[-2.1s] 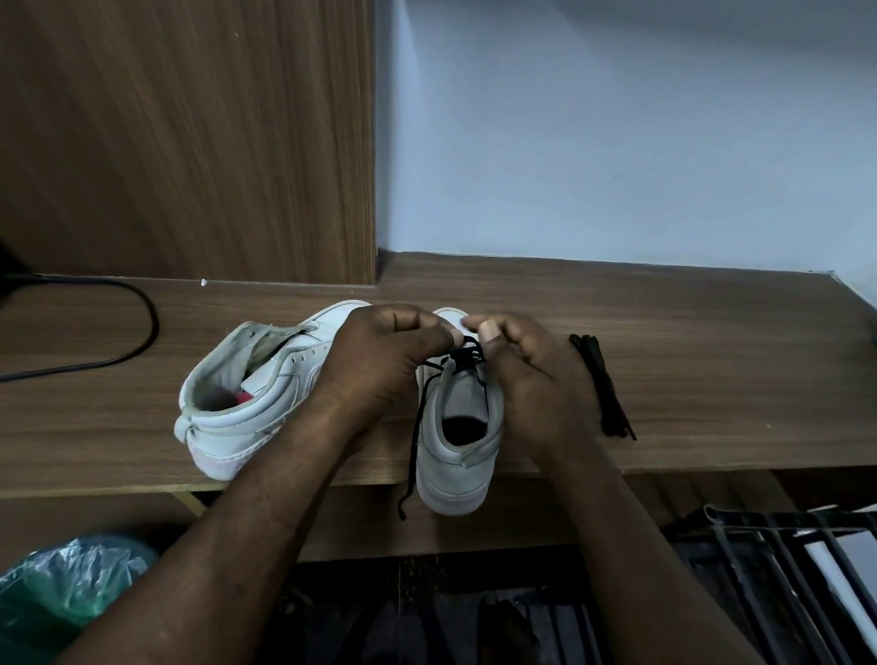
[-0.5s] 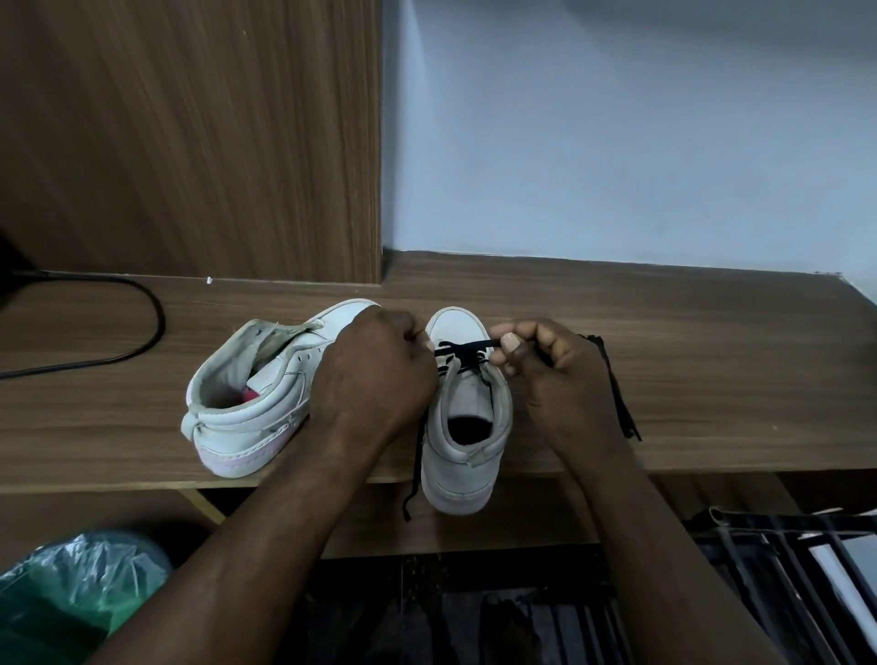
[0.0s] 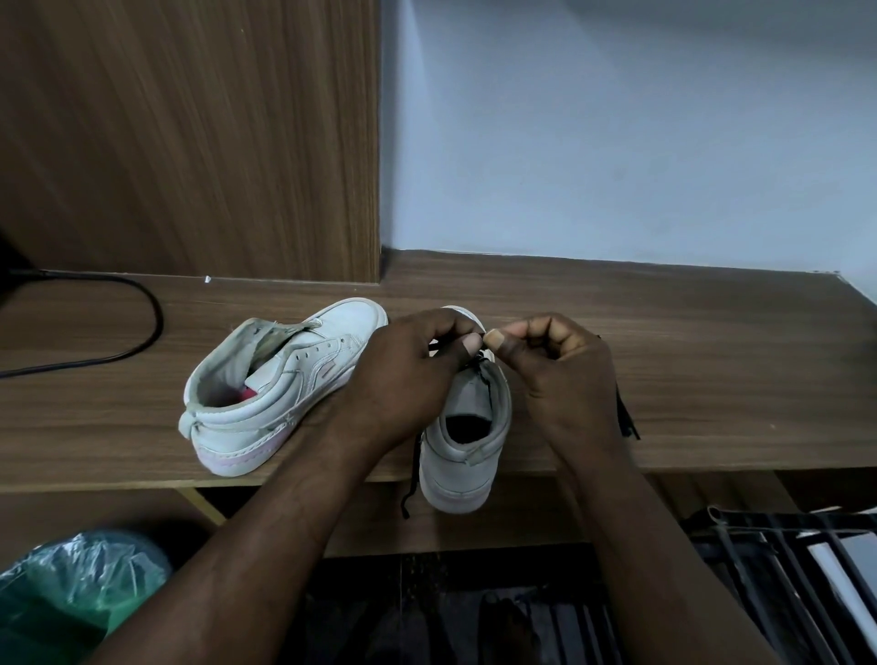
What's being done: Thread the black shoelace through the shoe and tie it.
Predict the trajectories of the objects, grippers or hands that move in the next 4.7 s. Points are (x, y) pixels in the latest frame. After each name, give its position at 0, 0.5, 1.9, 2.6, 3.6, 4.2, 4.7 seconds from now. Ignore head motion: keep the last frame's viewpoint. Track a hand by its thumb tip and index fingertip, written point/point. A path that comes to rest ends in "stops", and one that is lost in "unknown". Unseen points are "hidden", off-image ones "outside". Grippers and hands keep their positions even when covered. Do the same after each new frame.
black shoelace, threaded: (476, 352) (486, 361) (491, 362) (499, 364) (488, 362) (500, 361) (497, 363)
left hand: (473, 337)/(482, 350) (480, 355)/(485, 366) (499, 358)/(487, 372) (500, 358)/(491, 364) (486, 359)/(479, 368) (505, 355)/(488, 359) (493, 362)/(483, 362)
right hand: (489, 335)/(503, 335) (495, 364)/(504, 375) (505, 371)/(503, 370) (512, 371)/(509, 373) (517, 369)/(507, 370) (519, 370)/(507, 365) (511, 370)/(502, 366)

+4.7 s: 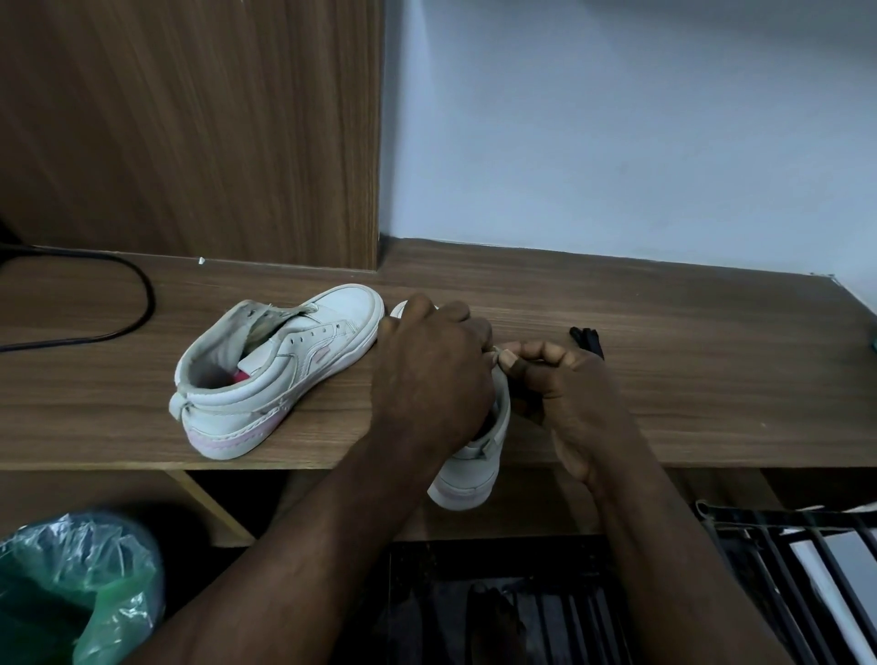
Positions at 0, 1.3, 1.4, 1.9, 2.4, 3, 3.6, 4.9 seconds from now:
black shoelace, threaded: (493, 352) (481, 351) (481, 351) (485, 350) (489, 350) (467, 351) (482, 352) (450, 348)
left hand: (489, 351)/(480, 351) (479, 343)/(465, 356) (479, 344)/(465, 355) (482, 341)/(464, 351) (480, 341)/(463, 344) (478, 345)/(462, 357) (478, 344)/(465, 357) (460, 292)/(465, 311)
right hand: (507, 360)/(498, 356) (499, 356)/(495, 359) (498, 357)/(494, 359) (500, 355)/(492, 357) (493, 351)/(484, 351) (526, 349)/(516, 360) (518, 348)/(502, 359) (487, 350)/(480, 363)

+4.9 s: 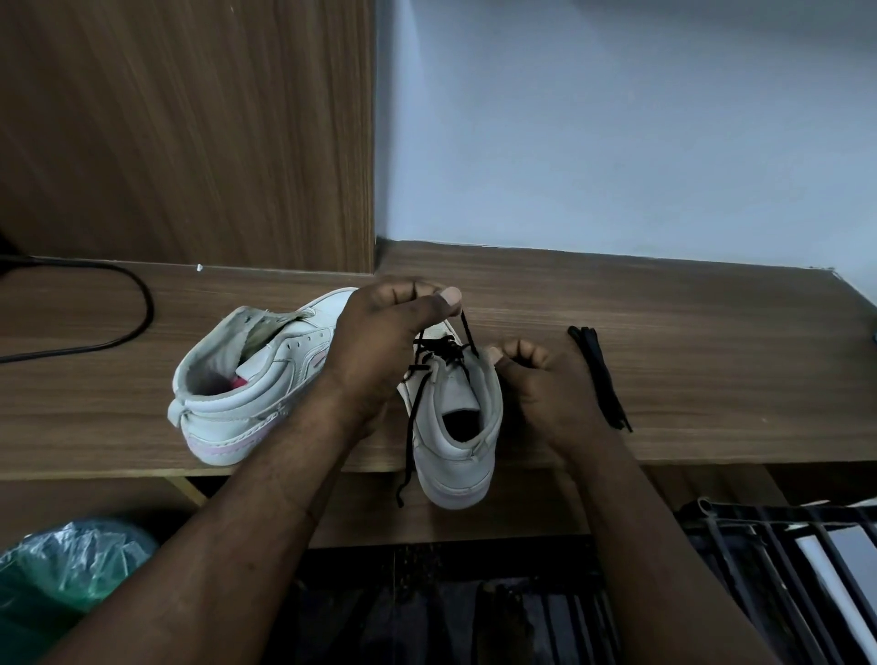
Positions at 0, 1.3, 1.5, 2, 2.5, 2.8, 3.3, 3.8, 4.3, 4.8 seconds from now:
left hand: (454, 294)/(459, 313) (460, 318)/(460, 302) (459, 334)/(457, 322) (441, 332)/(423, 349) (434, 378)/(429, 387) (413, 377)/(394, 397) (462, 358)/(418, 379) (441, 360)/(415, 361) (443, 350)/(438, 377) (423, 345)/(407, 368)
right hand: (483, 351)/(476, 364) (486, 363)/(484, 384) (504, 379)/(509, 401) (487, 357)/(480, 375) (480, 345)/(473, 358) (484, 344)/(478, 366) (471, 365)/(474, 345) (484, 364)/(483, 343) stops

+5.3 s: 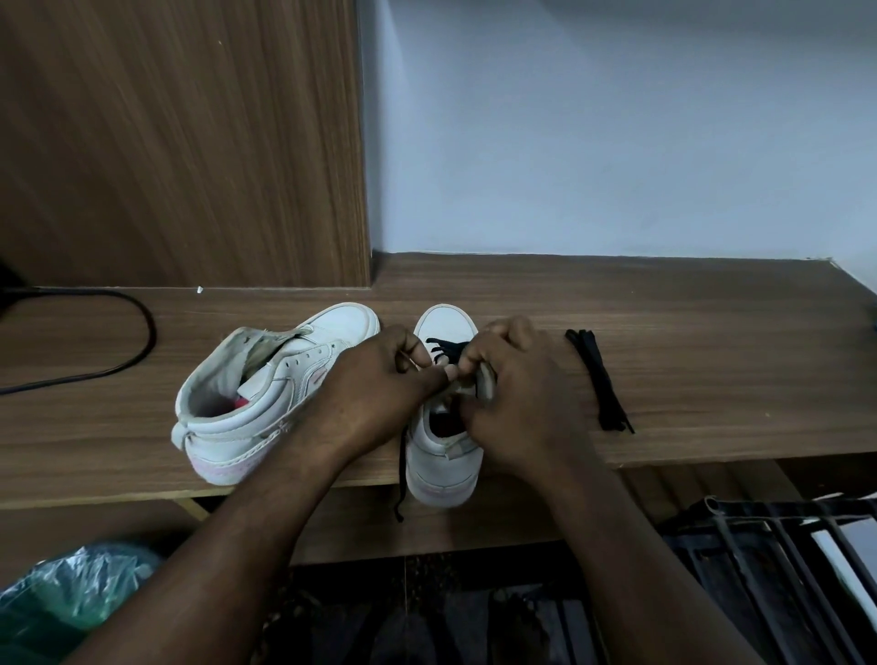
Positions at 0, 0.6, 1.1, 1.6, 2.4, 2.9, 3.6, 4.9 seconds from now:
left hand: (454, 366)/(427, 371) (458, 365)/(428, 378) (437, 392)/(426, 369) (432, 407)/(425, 360) (420, 369)/(425, 353) (417, 346)/(398, 357) (424, 334)/(396, 353) (432, 326)/(419, 351)
right hand: (452, 393)/(462, 371) (464, 391)/(456, 340) (456, 379)/(445, 315) (464, 359)/(460, 336) (453, 379)/(458, 355) (456, 353)/(475, 361) (462, 347)/(481, 359) (468, 336)/(475, 363)

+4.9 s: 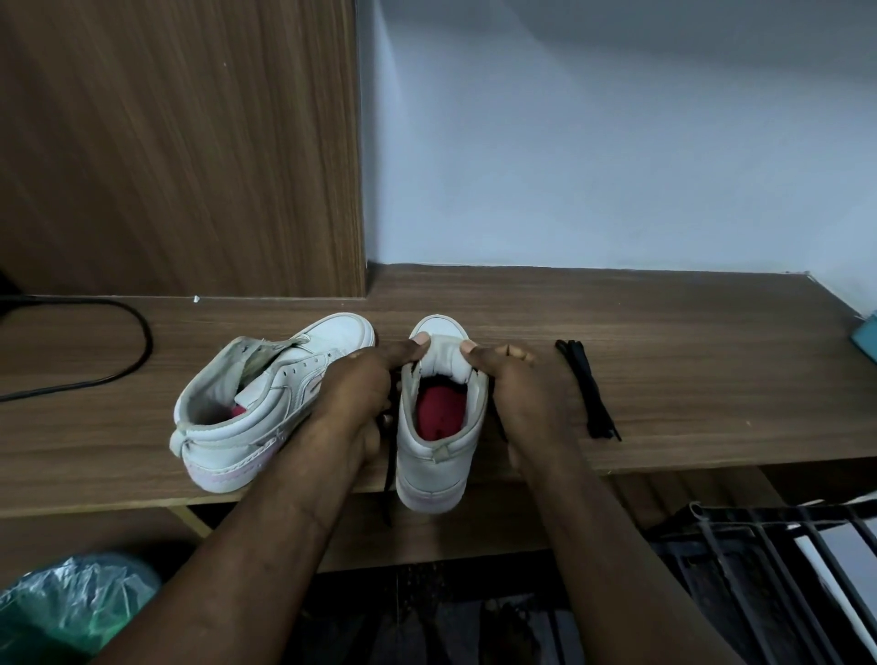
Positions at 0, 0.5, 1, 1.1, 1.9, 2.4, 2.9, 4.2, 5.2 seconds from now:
black shoelace, threaded: (391, 459) (391, 459) (423, 355) (422, 356) (441, 362) (444, 362) (443, 364) (468, 377) hidden
left hand: (428, 336)/(415, 360) (427, 345)/(403, 368) (410, 348)/(402, 381) (407, 353)/(402, 383) (398, 374)/(388, 394) (399, 349)/(394, 392) (412, 363)/(405, 393) (424, 214)/(447, 255) (464, 15)/outside
right hand: (462, 346)/(470, 372) (461, 352)/(472, 365) (483, 356)/(483, 385) (484, 361)/(483, 388) (504, 388)/(494, 396) (500, 361)/(495, 384) (500, 388)/(498, 403) (531, 263)/(529, 263) outside

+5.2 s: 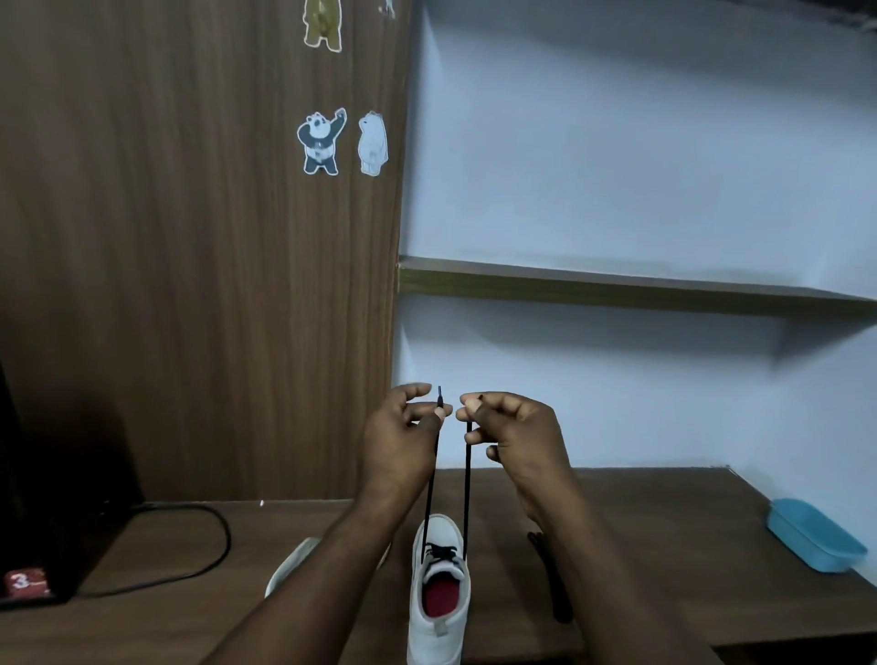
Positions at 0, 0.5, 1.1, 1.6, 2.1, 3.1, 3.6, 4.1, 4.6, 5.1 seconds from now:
black shoelace, threaded: (447, 500) (446, 490) (444, 490) (446, 490) (447, 486) (465, 464) (448, 518) (449, 529) (439, 552) (437, 553)
left hand: (442, 408)/(433, 388) (419, 386)/(435, 387) (436, 374)/(441, 378) (443, 375)/(448, 383) (454, 379)/(454, 388) (472, 483)/(466, 504) (440, 481)/(445, 491) (444, 509)/(451, 509) (416, 563)/(429, 570) (409, 573)/(414, 561)
right hand: (467, 400)/(464, 401) (465, 372)/(456, 375) (461, 374)/(459, 374) (463, 373)/(459, 374) (464, 374)/(458, 370) (488, 381)/(481, 381) (450, 517)/(460, 490) (461, 528)/(456, 538) (443, 593)/(437, 584) (462, 572)/(458, 567)

